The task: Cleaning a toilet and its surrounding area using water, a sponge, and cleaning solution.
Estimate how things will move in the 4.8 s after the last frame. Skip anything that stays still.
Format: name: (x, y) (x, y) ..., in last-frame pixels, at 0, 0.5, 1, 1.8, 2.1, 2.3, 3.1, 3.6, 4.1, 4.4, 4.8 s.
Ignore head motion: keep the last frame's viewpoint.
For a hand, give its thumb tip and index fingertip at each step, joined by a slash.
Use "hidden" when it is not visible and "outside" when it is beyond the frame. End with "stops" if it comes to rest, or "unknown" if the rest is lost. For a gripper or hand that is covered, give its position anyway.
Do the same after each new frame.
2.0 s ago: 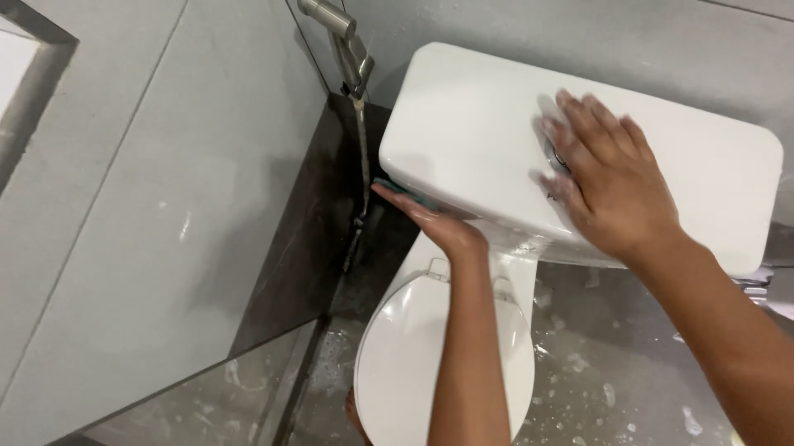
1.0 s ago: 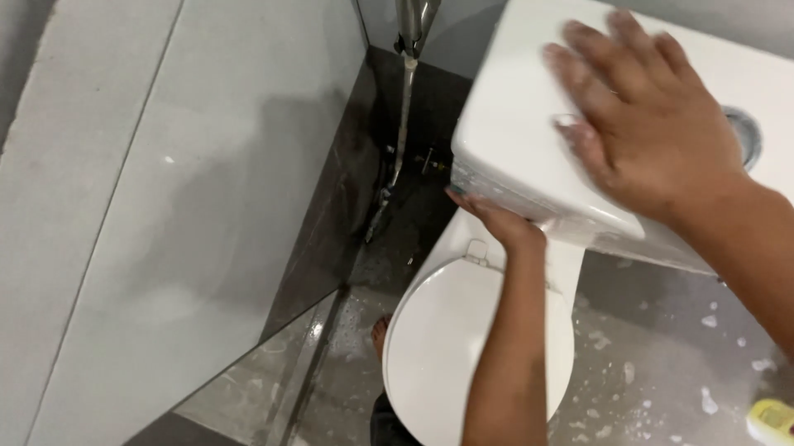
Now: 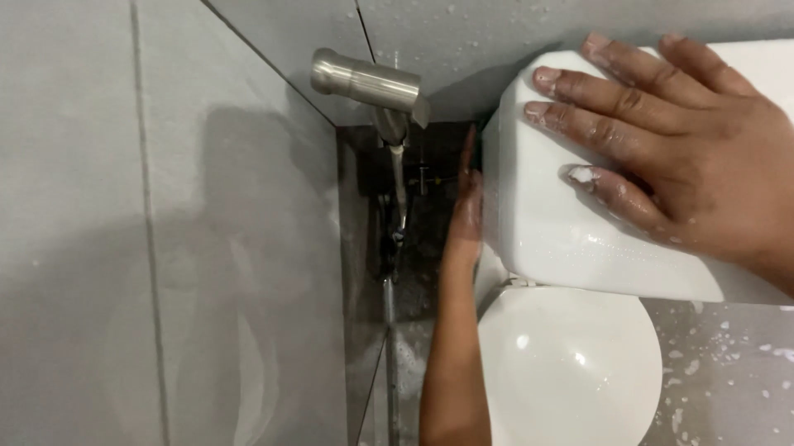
green scouring sponge: (480, 139) (464, 160) (447, 180) outside (619, 241) (553, 229) (508, 219) (494, 225) (527, 229) (618, 225) (620, 244)
left hand: (470, 175)/(471, 134) (458, 210)/(475, 200) (455, 197)/(473, 159) (623, 346)/(593, 312) (531, 305)/(487, 277) (517, 300)/(478, 279) (518, 300)/(481, 281) (519, 301)/(498, 276) (527, 299)/(515, 267) stops
right hand: (581, 182)/(540, 115) (595, 153)/(561, 90) (596, 95)/(587, 50) outside/(783, 226) (636, 236)/(626, 235) (545, 252)/(553, 225) (499, 253)/(494, 223) (495, 253)/(488, 221) (518, 257)/(514, 228) (620, 247)/(620, 223) (626, 248)/(626, 236)

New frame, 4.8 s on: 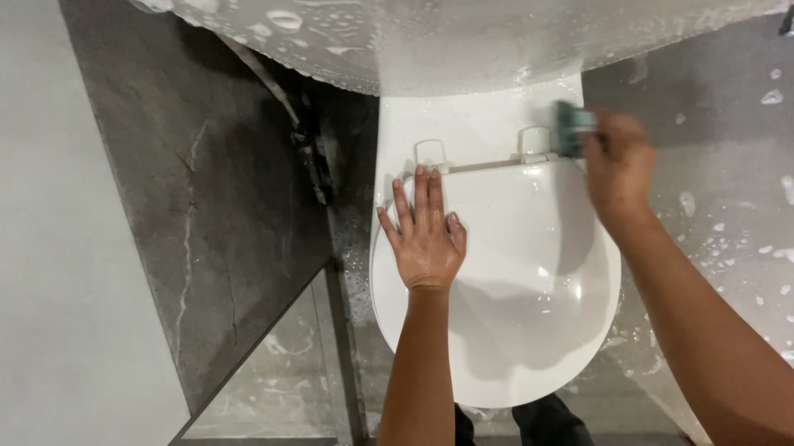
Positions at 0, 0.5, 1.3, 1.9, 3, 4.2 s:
green scouring sponge: (571, 129) (497, 162) (476, 163) (488, 146) hidden (552, 162)
right hand: (579, 133)/(580, 116) (495, 161)/(487, 161) (465, 157)/(465, 144) (495, 155)/(496, 142) (512, 150)/(497, 149) (535, 178)/(527, 152)

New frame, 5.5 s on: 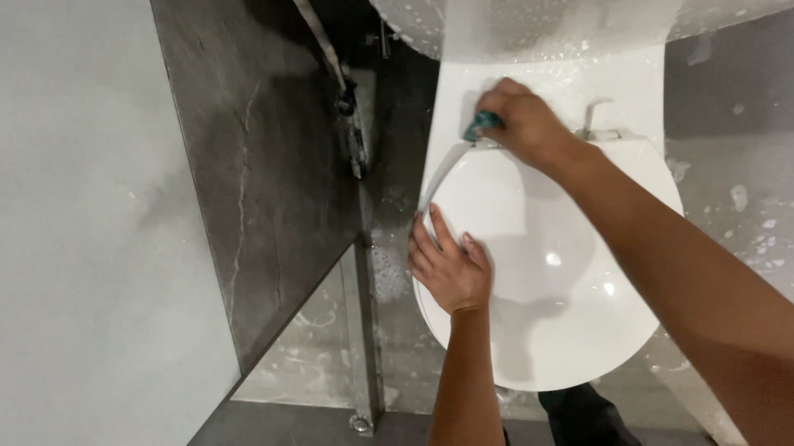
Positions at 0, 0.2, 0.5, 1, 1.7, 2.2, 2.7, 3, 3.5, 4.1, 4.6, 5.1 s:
green scouring sponge: (483, 125) (514, 131) (489, 128) (490, 131) (486, 123) (552, 109) (639, 104) (599, 116) (638, 117) (635, 113) (639, 109) (503, 121)
left hand: (463, 239)/(431, 212) (463, 237)/(429, 209) (477, 178)/(449, 153) (477, 171)/(450, 150) (479, 168)/(449, 149) (478, 173)/(448, 152) (477, 171)/(449, 151) stops
right hand: (493, 132)/(495, 120) (509, 141)/(508, 128) (488, 143)/(496, 132) (485, 132)/(501, 120) (484, 132)/(493, 121) (552, 109)/(562, 99) (629, 102)/(640, 86) (589, 124)/(594, 104) (625, 127)/(643, 115) (619, 120)/(633, 109) (618, 108)/(624, 97) (505, 119)/(503, 97)

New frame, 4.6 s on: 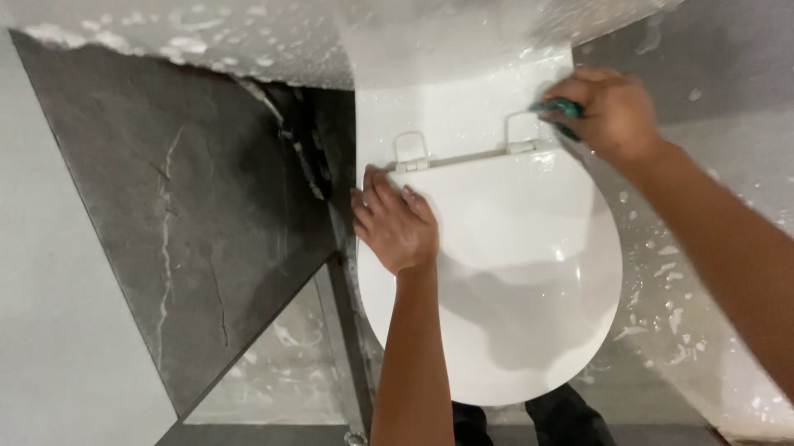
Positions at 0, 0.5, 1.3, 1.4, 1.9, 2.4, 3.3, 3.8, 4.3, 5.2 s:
green scouring sponge: (558, 114) (428, 138) (393, 133) (399, 160) (384, 125) (369, 118) (438, 111) (469, 114) (640, 102) outside
left hand: (404, 190)/(377, 172) (402, 187)/(375, 169) (385, 276)/(348, 260) stops
right hand: (538, 115)/(543, 103) (429, 135)/(423, 115) (389, 135)/(387, 127) (402, 146)/(397, 138) (408, 136)/(396, 132) (381, 141)/(391, 144) (448, 132)/(425, 123) (458, 135)/(456, 110) (618, 106)/(632, 98) unknown

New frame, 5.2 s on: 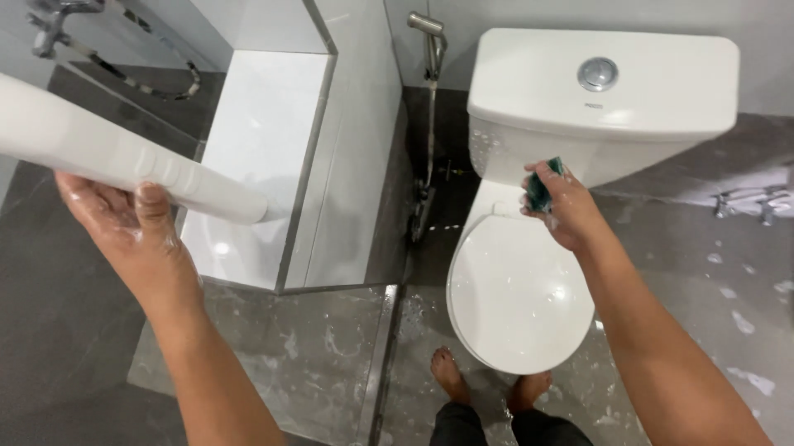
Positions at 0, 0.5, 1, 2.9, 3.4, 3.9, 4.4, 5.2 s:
green scouring sponge: (543, 185) (562, 223) (527, 254) (523, 233) (565, 245) (565, 319) (608, 309) (551, 307)
white cleaner bottle with red cap: (118, 151) (378, 186) (402, 214) hidden hidden hidden hidden hidden
left hand: (171, 202)/(69, 167) (380, 200)/(383, 157) (451, 252)/(480, 218) unknown
right hand: (542, 169)/(535, 174) (568, 212)/(558, 200) (563, 233)/(534, 232) (505, 247)/(520, 234) (551, 245)/(570, 232) (552, 318)/(566, 302) (601, 307)/(617, 298) (541, 309)/(553, 288)

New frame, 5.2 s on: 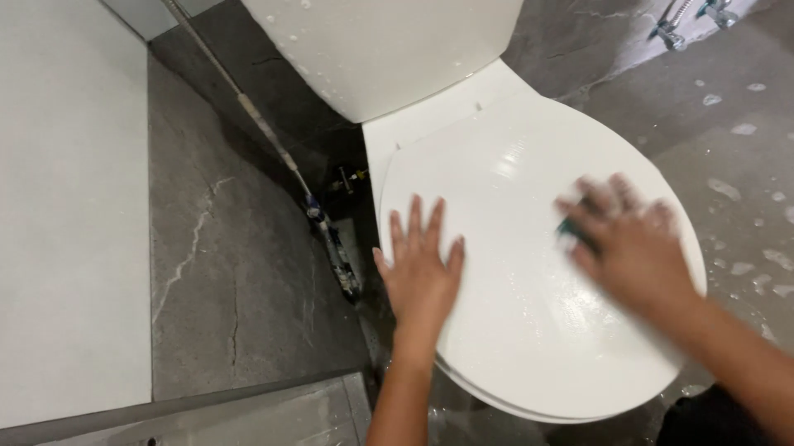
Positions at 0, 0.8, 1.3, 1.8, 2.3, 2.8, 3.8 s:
green scouring sponge: (578, 225) (506, 325) (530, 121) hidden hidden hidden (552, 73)
left hand: (462, 238)/(439, 196) (426, 331)/(408, 300) (439, 227)/(416, 195) (415, 318)/(417, 292) (392, 342)/(404, 321) (358, 346)/(360, 327) (419, 223)/(393, 198)
right hand: (565, 241)/(557, 194) (493, 363)/(468, 317) (514, 143)/(532, 105) (380, 203)/(386, 197) (440, 361)/(450, 355) (449, 384)/(454, 368) (571, 87)/(570, 76)

